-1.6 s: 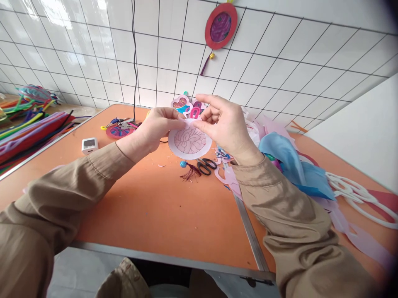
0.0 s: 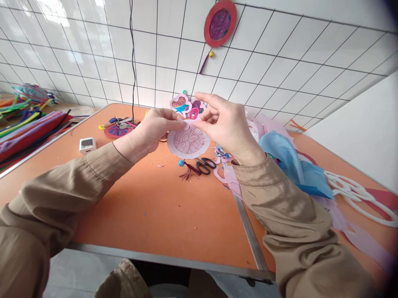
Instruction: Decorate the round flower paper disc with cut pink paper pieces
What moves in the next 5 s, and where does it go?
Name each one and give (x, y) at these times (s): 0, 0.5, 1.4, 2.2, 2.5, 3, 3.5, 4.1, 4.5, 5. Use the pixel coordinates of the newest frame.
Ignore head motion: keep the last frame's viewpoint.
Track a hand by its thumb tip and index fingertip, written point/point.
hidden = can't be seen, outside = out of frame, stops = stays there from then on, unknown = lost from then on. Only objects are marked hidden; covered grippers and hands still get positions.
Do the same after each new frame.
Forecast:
right hand: (194, 124)/(189, 98) (191, 123)/(188, 98) (191, 124)/(187, 101) (190, 128)/(186, 106) (189, 128)/(186, 106) (190, 127)/(186, 107) (188, 126)/(185, 106) (188, 127)/(185, 108) stops

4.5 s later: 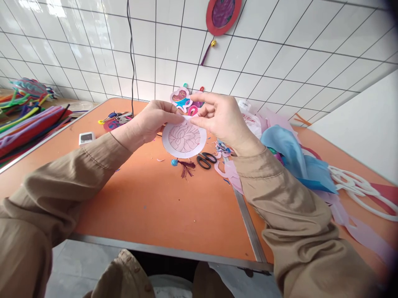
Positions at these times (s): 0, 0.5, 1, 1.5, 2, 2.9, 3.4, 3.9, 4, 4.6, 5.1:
round flower paper disc with bell and tassel: (184, 137) (184, 137) (184, 137) (183, 134) (185, 133) (185, 125) (185, 123) stops
small pink paper petal: (184, 120) (184, 120) (184, 120) (181, 120) (181, 119) (177, 112) (176, 110) stops
small pink paper petal: (190, 120) (190, 120) (190, 120) (206, 105) (205, 112) (202, 110) (200, 108) stops
left hand: (185, 122)/(180, 120) (185, 123)/(179, 119) (186, 123)/(179, 119) (182, 120)/(178, 117) (181, 119)/(176, 115) (178, 112)/(176, 109) (177, 110)/(176, 108) (180, 109)/(174, 107) stops
right hand: (189, 121)/(185, 101) (188, 120)/(185, 103) (189, 120)/(187, 109) (205, 104)/(200, 102) (197, 106)/(198, 108) (196, 103)/(206, 106) (197, 102)/(207, 106) (195, 104)/(206, 110) (194, 103)/(206, 109) (195, 104)/(206, 104) (198, 109)/(198, 101)

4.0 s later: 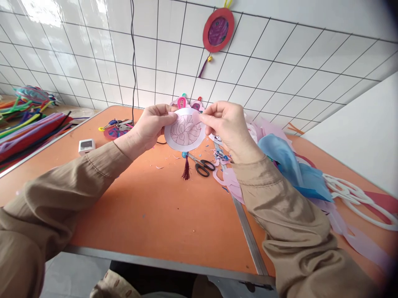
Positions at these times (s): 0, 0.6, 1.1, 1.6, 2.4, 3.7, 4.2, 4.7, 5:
round flower paper disc with bell and tassel: (185, 129) (185, 129) (185, 130) (185, 130) (187, 136) hidden (162, 100) (182, 170) (171, 176)
small pink paper petal: (176, 118) (176, 117) (176, 117) (176, 116) (181, 124) hidden (161, 77) (186, 154) (170, 164)
small pink paper petal: (197, 118) (197, 117) (197, 117) (196, 118) (197, 124) (156, 180) (148, 235) (195, 136) (188, 142)
right hand: (193, 113)/(204, 119) (194, 114)/(204, 115) (197, 118)/(197, 111) (196, 118)/(198, 112) (200, 124)/(198, 116) (152, 179)/(158, 177) (142, 223)/(147, 222) (196, 136)/(196, 133) (189, 143)/(188, 139)

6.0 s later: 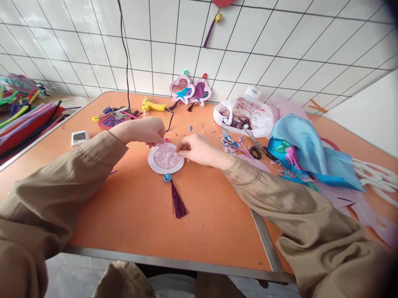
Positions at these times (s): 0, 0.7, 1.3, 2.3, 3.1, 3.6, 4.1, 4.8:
small pink paper petal: (163, 145) (163, 148) (174, 143) (166, 157) stops
small pink paper petal: (176, 153) (177, 148) (178, 143) (176, 156) hidden hidden hidden (179, 154)
left hand: (161, 145)/(157, 146) (161, 146)/(161, 147) (172, 141)/(171, 143) (167, 154)/(161, 157) (170, 149)/(164, 154) (171, 149)/(166, 154) (170, 148)/(167, 153) (170, 146)/(163, 152)
right hand: (179, 153)/(176, 156) (180, 147)/(174, 148) (174, 148)/(171, 148) (174, 153)/(169, 155) (174, 158)/(170, 161) (173, 158)/(170, 160) (182, 146)/(176, 150) (252, 160)/(245, 161)

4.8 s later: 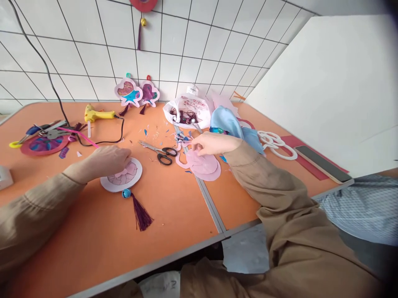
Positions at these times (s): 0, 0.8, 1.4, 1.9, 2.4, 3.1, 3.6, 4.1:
round flower paper disc with bell and tassel: (121, 174) (121, 174) (125, 172) (131, 166) (128, 175) stops
small pink paper petal: (121, 173) (121, 173) (121, 173) (121, 173) (126, 177) (128, 180) stops
left hand: (127, 157)/(121, 165) (120, 156)/(116, 160) (122, 159)/(118, 157) (131, 152)/(130, 147) (128, 171)/(117, 167) (109, 153)/(102, 157) (37, 120)/(40, 126) (111, 160)/(112, 162)
right hand: (200, 152)/(196, 154) (182, 153)/(182, 157) (136, 159)/(129, 154) (141, 157)/(133, 148) (136, 173)/(132, 173) (138, 174)/(131, 176) (136, 174)/(129, 176) (133, 181)/(122, 181)

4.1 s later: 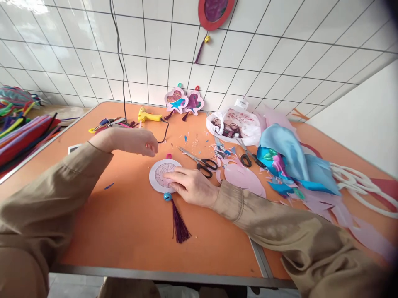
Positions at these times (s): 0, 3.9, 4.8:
small pink paper petal: (165, 179) (163, 171) (163, 171)
large pink paper sheet: (275, 117) (276, 119) (349, 85)
left hand: (156, 156)/(155, 158) (171, 148)/(164, 152) (170, 148)/(164, 152)
right hand: (171, 181)/(161, 178) (265, 137)/(270, 128) (376, 103)/(380, 79)

